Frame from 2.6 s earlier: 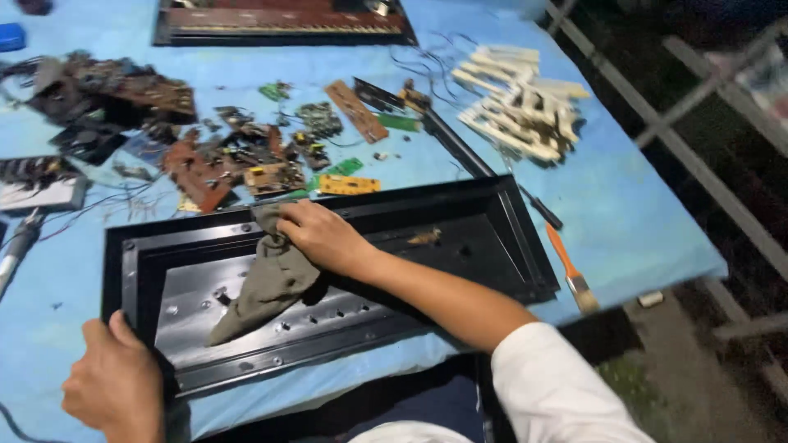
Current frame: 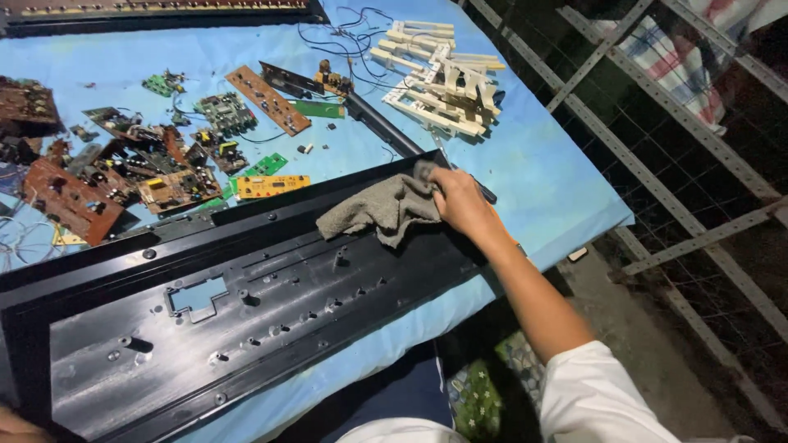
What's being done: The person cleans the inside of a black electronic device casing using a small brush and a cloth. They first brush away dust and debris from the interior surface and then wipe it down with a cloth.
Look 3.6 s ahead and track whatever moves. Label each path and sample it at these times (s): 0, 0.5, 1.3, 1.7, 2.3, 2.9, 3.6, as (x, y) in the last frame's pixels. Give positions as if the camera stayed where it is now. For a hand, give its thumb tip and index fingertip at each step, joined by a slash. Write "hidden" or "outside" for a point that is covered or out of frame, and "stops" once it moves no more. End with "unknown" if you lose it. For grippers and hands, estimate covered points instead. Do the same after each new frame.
gray cloth: (387, 207) (431, 232) (425, 266) (259, 345) (89, 404) (401, 296) (242, 366)
right hand: (436, 197)/(429, 182) (470, 267)/(467, 257) (462, 294)/(459, 279) (266, 402)/(259, 391) outside (453, 303)/(454, 297) (255, 417)/(250, 410)

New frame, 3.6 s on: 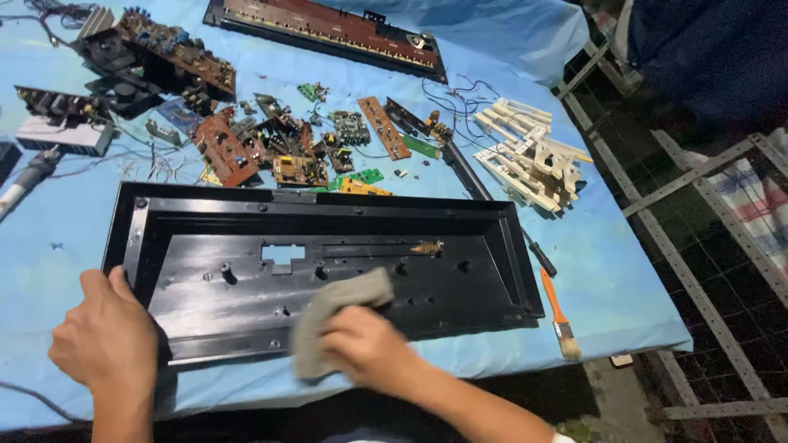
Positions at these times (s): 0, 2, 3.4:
gray cloth: (330, 310) (529, 268) (548, 302)
black plastic casing: (330, 273) (307, 293) (329, 319)
left hand: (115, 275)/(102, 298) (89, 321)/(85, 313) (114, 339)/(96, 364)
right hand: (325, 356)/(326, 347) (540, 279)/(548, 268) (553, 325)/(572, 307)

